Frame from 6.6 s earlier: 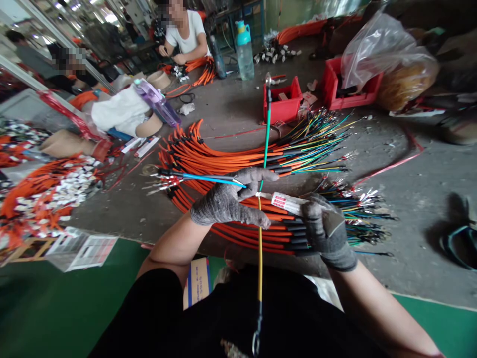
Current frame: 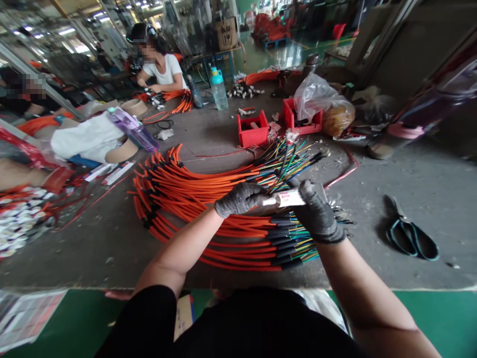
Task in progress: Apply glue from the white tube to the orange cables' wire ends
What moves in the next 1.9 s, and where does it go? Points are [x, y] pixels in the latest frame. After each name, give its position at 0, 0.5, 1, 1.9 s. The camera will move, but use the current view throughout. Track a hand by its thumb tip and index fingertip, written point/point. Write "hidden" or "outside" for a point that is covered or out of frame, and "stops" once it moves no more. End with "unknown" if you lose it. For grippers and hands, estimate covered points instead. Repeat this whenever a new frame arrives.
white glue tube: [289, 198] [275, 207] [269, 245] [265, 223]
orange cable with coloured wire ends: [268, 192] [261, 195] [248, 201] [231, 209]
right hand: [288, 194]/[283, 178] [285, 197]/[268, 179] [290, 230]/[273, 209] [271, 225]/[271, 237]

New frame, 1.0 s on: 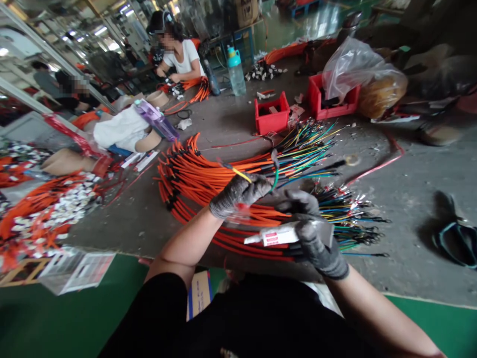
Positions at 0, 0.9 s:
white glue tube: [279, 236] [277, 213]
orange cable with coloured wire ends: [259, 189] [240, 196]
left hand: [267, 181]/[269, 195] [238, 213]/[258, 190]
right hand: [303, 222]/[286, 199] [284, 216]/[283, 228]

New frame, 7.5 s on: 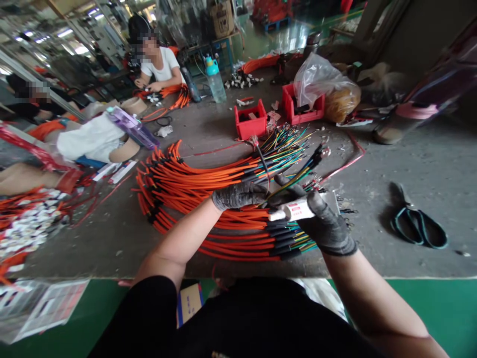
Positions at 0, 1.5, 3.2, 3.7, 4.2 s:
white glue tube: [298, 210] [265, 213] [267, 209] [265, 228] [261, 232]
orange cable with coloured wire ends: [268, 196] [234, 204] [233, 205] [231, 230] [228, 224]
left hand: [267, 197]/[268, 204] [254, 235]/[253, 187] [234, 207]/[234, 209] [237, 267]/[244, 271] [236, 259]/[243, 250]
right hand: [312, 191]/[278, 185] [269, 218]/[259, 223] [272, 208]/[261, 215] [266, 218]/[261, 225] [266, 232]/[264, 244]

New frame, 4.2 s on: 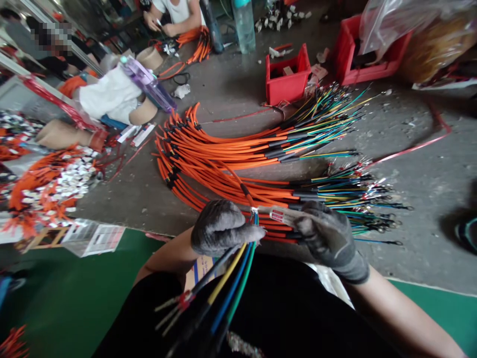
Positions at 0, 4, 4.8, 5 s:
white glue tube: [288, 217] [280, 190] [274, 192] [262, 190]
orange cable with coloured wire ends: hidden [269, 158] [227, 181] [227, 183]
left hand: [258, 243]/[267, 235] [272, 161]/[268, 172] [247, 208]/[250, 156] [247, 214]/[248, 153]
right hand: [295, 218]/[288, 229] [294, 179]/[278, 163] [281, 190]/[276, 207] [266, 192]/[257, 200]

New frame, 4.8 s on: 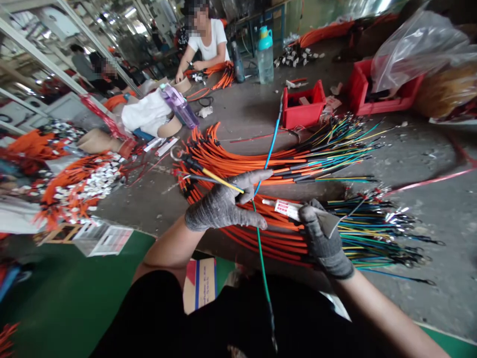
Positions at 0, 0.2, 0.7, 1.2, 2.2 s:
white glue tube: [294, 211] [283, 208] [283, 208] [280, 205] [278, 218]
orange cable with coloured wire ends: [253, 197] [253, 199] [252, 196] [255, 184] [247, 216]
left hand: [272, 225]/[275, 176] [271, 230]/[274, 174] [269, 235]/[265, 180] [276, 165]/[265, 172] [256, 247]/[258, 254]
right hand: [303, 210]/[294, 227] [289, 211]/[276, 218] [291, 211]/[284, 224] [282, 212]/[285, 220] [279, 210]/[284, 226]

